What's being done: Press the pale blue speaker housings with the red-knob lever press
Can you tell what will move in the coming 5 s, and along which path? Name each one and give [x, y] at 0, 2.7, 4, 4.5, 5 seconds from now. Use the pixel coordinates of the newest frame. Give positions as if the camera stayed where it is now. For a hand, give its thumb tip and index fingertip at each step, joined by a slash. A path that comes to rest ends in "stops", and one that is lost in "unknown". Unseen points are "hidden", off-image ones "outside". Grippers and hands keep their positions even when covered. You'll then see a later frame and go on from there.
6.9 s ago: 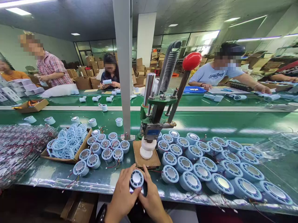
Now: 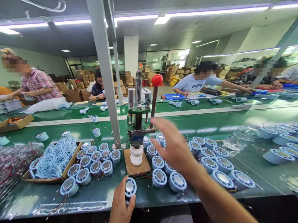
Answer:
pale blue speaker housing: [130, 189] [139, 160] hidden hidden hidden
pale blue plastic ring: [130, 186] [139, 159] hidden hidden hidden
pale blue plastic ring: hidden [85, 178] [124, 188] [122, 188] [121, 188]
left hand: [130, 195]/[126, 179] [79, 174]/[84, 169] [124, 195]/[125, 177] [121, 199]/[123, 175] [119, 195]/[124, 178]
right hand: [152, 139]/[147, 122] [133, 160]/[143, 150] unknown

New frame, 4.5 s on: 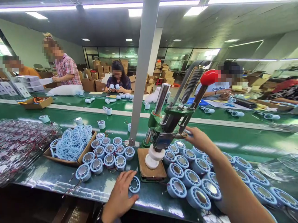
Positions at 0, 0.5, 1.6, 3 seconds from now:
red-knob press lever: [209, 77] [209, 77] [209, 77] [279, 177]
pale blue plastic ring: [134, 185] [134, 184] [142, 187] hidden
pale blue speaker housing: hidden [152, 193] [142, 190] [151, 159]
left hand: [133, 195]/[137, 172] [131, 191]/[137, 176] [143, 196]/[138, 178] [157, 166]/[150, 145]

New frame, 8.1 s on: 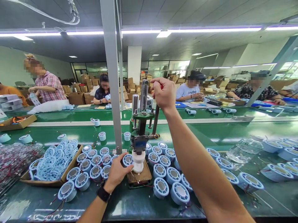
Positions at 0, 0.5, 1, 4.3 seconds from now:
red-knob press lever: [159, 87] [195, 125] [181, 100] [163, 90]
pale blue speaker housing: [129, 162] [137, 165] [137, 166] hidden
left hand: [132, 167]/[130, 155] [142, 169]/[136, 151] [140, 172]/[131, 152] [121, 205]/[124, 187]
right hand: [157, 83]/[149, 85] [174, 109]/[164, 101] [174, 103]/[168, 96] unknown

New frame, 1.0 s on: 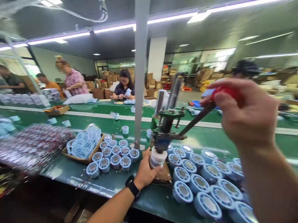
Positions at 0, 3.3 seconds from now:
red-knob press lever: [227, 96] [201, 83]
left hand: [160, 169]/[151, 148] [138, 194]/[141, 179]

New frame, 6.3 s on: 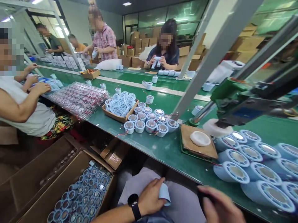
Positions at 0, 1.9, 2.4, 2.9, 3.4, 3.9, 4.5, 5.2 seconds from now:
pale blue plastic ring: hidden hidden hidden hidden [173, 176] [180, 154] [157, 146] hidden
pale blue speaker housing: [164, 194] hidden hidden [119, 190] [151, 165] [175, 146] [182, 157] [189, 160]

